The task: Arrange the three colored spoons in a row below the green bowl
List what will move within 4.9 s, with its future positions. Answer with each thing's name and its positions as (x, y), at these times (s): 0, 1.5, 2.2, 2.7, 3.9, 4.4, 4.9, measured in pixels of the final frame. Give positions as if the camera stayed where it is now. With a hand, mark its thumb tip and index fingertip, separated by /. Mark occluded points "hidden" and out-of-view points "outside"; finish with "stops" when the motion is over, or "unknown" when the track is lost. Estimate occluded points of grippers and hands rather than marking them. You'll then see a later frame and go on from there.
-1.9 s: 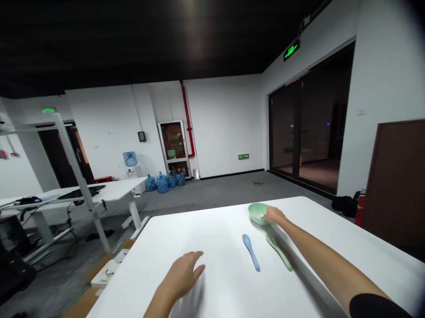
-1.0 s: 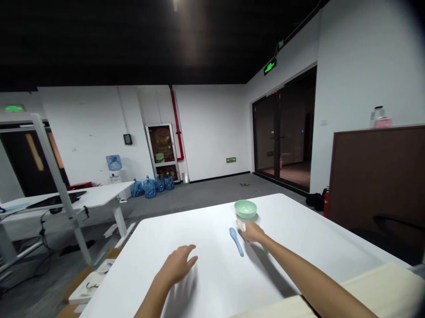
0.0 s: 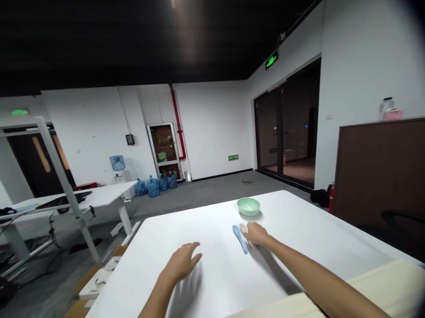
blue spoon: (240, 238) (275, 229) stops
beige spoon: (246, 232) (247, 236) (247, 236) (247, 236) (244, 231) (245, 231) (240, 221)
right hand: (246, 235)/(248, 235) (280, 235)/(280, 232) (267, 218)/(271, 219) (245, 230)/(247, 219) (245, 232)/(248, 230) (250, 242)/(248, 236) (245, 227)/(246, 228)

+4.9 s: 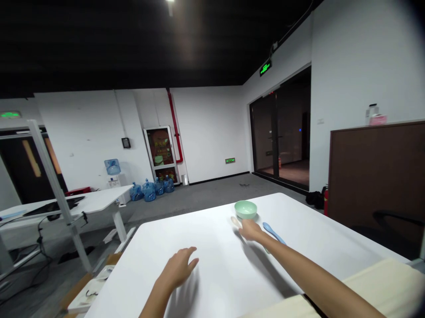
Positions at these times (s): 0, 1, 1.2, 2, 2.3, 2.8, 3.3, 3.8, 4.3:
beige spoon: (238, 224) (248, 213) (248, 213) (249, 214) (249, 214) (249, 214) (247, 212) (245, 210) (249, 232)
right hand: (242, 231)/(244, 231) (247, 212)/(250, 208) unknown

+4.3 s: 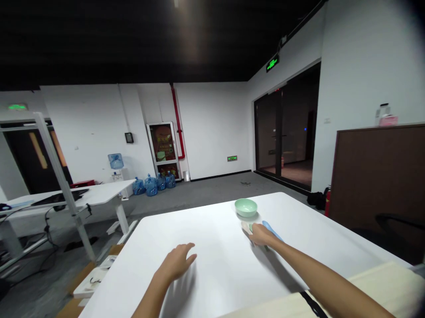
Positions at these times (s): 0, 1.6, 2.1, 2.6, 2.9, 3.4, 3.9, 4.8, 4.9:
beige spoon: (248, 230) (248, 237) (248, 237) (248, 237) (248, 237) (248, 237) (248, 237) (246, 228) (244, 219)

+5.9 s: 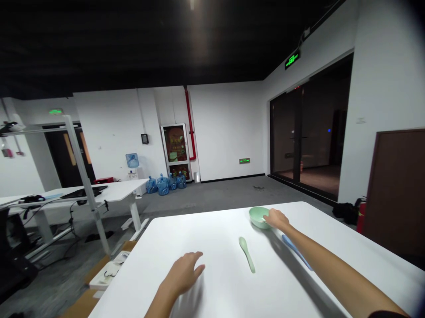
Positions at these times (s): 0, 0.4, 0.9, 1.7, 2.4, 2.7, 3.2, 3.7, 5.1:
blue spoon: (296, 251) (296, 251) (296, 251) (296, 251) (296, 251) (296, 251) (296, 251) (296, 251) (275, 251)
beige spoon: (265, 220) (267, 223) (267, 223) (265, 222) (266, 211) (288, 218) (303, 243) (303, 245) (306, 247)
right hand: (266, 217)/(269, 216) (272, 224)/(275, 220) (276, 248)/(278, 235) (265, 215)/(269, 217) (267, 215)/(272, 217) (292, 225)/(297, 229) (310, 250)/(310, 249) (311, 253)/(310, 251) (278, 255)/(278, 249)

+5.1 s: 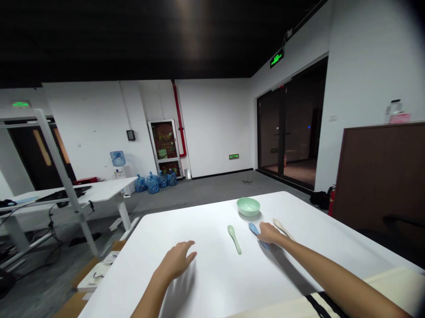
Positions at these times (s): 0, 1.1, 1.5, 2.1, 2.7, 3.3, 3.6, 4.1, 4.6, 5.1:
beige spoon: (283, 229) (283, 229) (283, 229) (282, 228) (282, 228) (268, 211) (254, 204) (250, 210) stops
right hand: (261, 239)/(261, 233) (253, 231)/(254, 216) (252, 231)/(253, 217) (258, 221)/(258, 216) (284, 233)/(289, 231) (273, 216)/(276, 216) (258, 207)/(260, 206) (251, 210)/(255, 207) (258, 204)/(262, 206) (264, 225)/(267, 217)

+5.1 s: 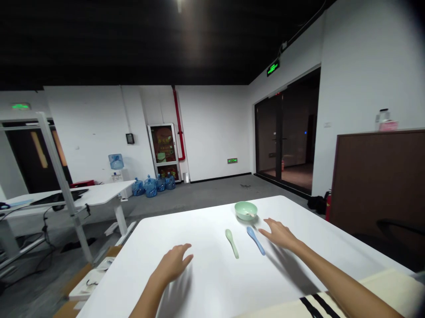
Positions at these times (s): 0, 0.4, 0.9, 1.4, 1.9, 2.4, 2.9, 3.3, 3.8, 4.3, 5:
green spoon: (232, 242) (232, 242) (232, 242) (232, 242) (232, 242) (232, 242) (232, 242) (232, 242) (228, 236) (260, 225) (272, 233)
beige spoon: (249, 215) (249, 215) (249, 215) (248, 214) (240, 210) (237, 234) (235, 237) stops
right hand: (261, 229)/(264, 220) (260, 229)/(262, 222) (249, 209)/(253, 211) (248, 214)/(250, 211) (243, 217)/(247, 222) (242, 240)/(242, 241) (241, 247)/(241, 246) (236, 239)/(238, 238) (232, 243)/(232, 240) (264, 230)/(267, 231) (277, 239)/(276, 236)

